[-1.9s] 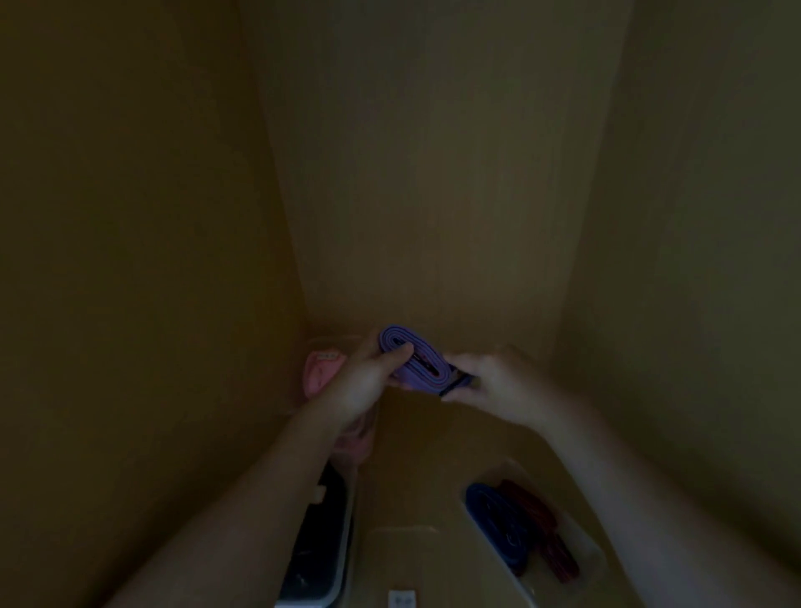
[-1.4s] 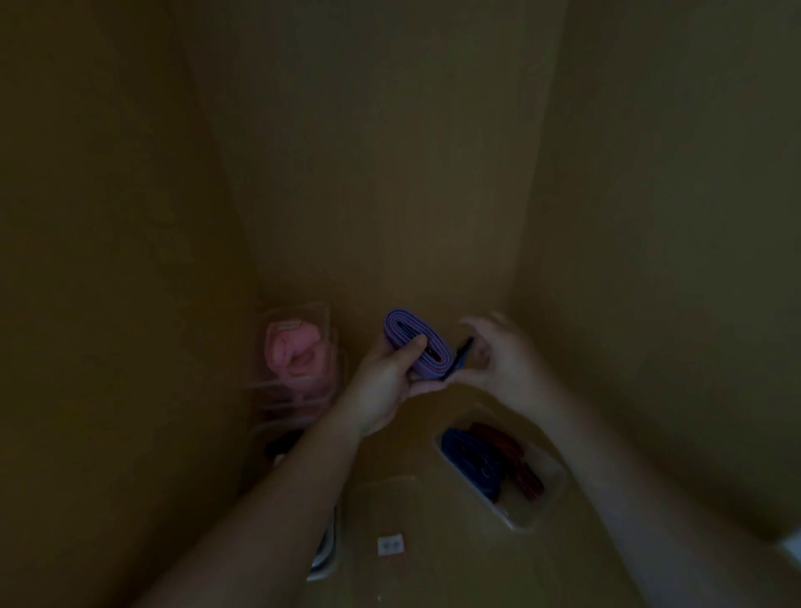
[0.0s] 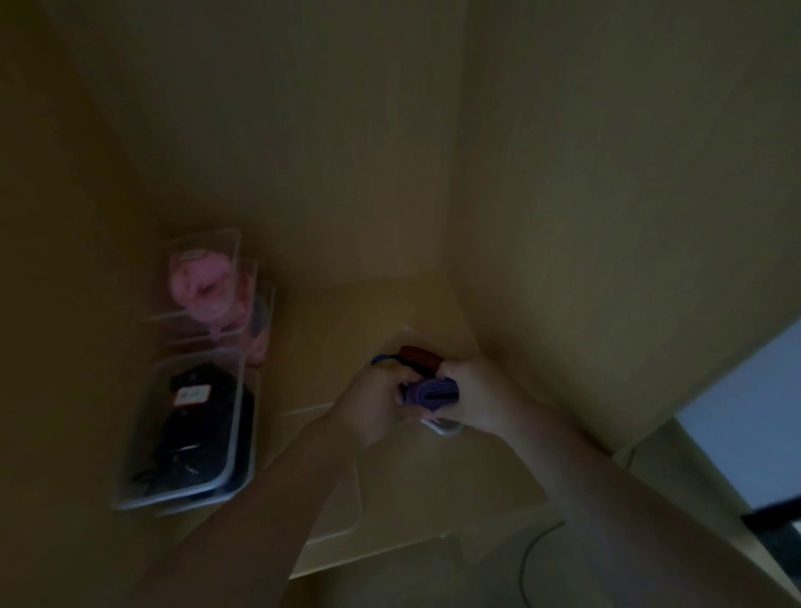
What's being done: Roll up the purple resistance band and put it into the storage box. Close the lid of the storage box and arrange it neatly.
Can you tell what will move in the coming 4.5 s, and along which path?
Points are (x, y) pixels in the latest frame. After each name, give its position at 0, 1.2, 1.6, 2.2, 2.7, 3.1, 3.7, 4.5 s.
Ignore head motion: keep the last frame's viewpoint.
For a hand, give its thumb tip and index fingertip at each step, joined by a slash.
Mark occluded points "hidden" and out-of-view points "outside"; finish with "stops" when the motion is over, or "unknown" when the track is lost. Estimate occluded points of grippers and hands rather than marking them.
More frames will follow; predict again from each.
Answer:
purple resistance band: (431, 394) (445, 400) (444, 402) (447, 409) stops
clear storage box with blue and red bands: (421, 376) (433, 391) (431, 390) (427, 390) (432, 393) stops
clear plastic lid with label: (320, 474) (320, 474) (320, 474) (320, 474) (320, 474) (326, 467) (339, 457) (422, 375)
left hand: (434, 412)/(429, 386) (419, 398)/(418, 369) (415, 394)/(421, 371) (381, 388)/(389, 371) (317, 516)/(327, 504) (292, 519)/(304, 511) (300, 500)/(301, 474) (402, 398)/(393, 402)
right hand: (430, 408)/(440, 389) (452, 371)/(477, 391) (456, 372)/(456, 378) (442, 364)/(442, 374) (344, 530)/(341, 501) (359, 474)/(345, 440) (372, 445)/(355, 437) (450, 347)/(438, 337)

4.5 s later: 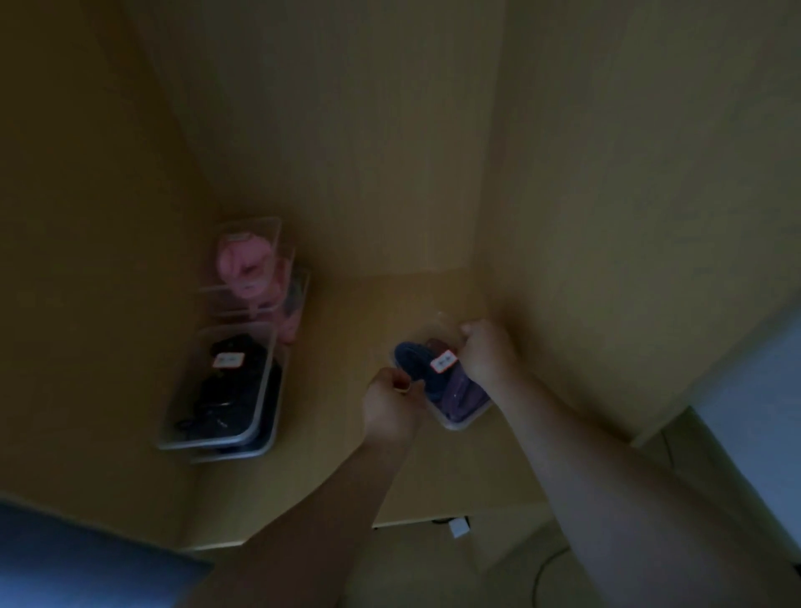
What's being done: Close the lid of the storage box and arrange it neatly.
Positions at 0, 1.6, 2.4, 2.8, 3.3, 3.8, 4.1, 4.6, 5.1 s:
purple resistance band: (462, 396) (410, 390) (416, 380) (416, 380) (416, 380) (382, 393) (382, 396) (414, 364) (440, 338)
clear storage box with blue and red bands: (443, 379) (406, 374) (404, 365) (404, 365) (404, 365) (397, 362) (398, 363) (429, 327) (434, 327)
clear plastic lid with label: (441, 366) (403, 366) (407, 368) (401, 370) (404, 359) (397, 358) (397, 357) (430, 321) (431, 320)
left hand: (417, 383)/(408, 387) (382, 359)/(375, 350) (410, 350)/(397, 325) (407, 350)/(396, 327) (403, 340)/(392, 319) (339, 361)/(345, 369) (315, 407)/(322, 406) (306, 396)/(317, 390) (242, 469)/(220, 396)
right hand: (469, 340)/(458, 330) (425, 349)/(428, 334) (430, 354)/(426, 343) (410, 344)/(420, 326) (411, 332)/(413, 319) (376, 373)/(388, 339) (360, 413)/(373, 352) (370, 358)/(385, 326) (241, 386)/(250, 391)

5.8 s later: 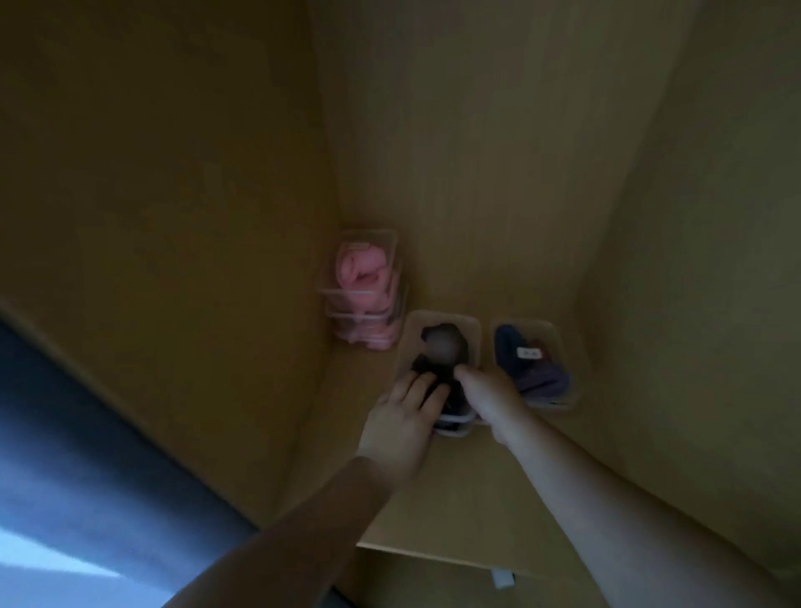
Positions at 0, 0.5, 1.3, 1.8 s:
purple resistance band: (543, 381) (543, 381) (513, 372) (490, 334)
clear storage box with blue and red bands: (534, 366) (534, 366) (520, 353) (495, 320)
clear plastic lid with label: (533, 359) (533, 359) (522, 346) (497, 313)
stack of clear boxes with black items: (438, 369) (431, 302) (436, 291) (434, 290)
left hand: (426, 447)/(436, 402) (424, 348)/(436, 328) (428, 388)/(451, 355) (421, 370)/(439, 343)
right hand: (453, 369)/(451, 382) (450, 306)/(445, 319) (515, 390)/(516, 343) (489, 352)/(495, 305)

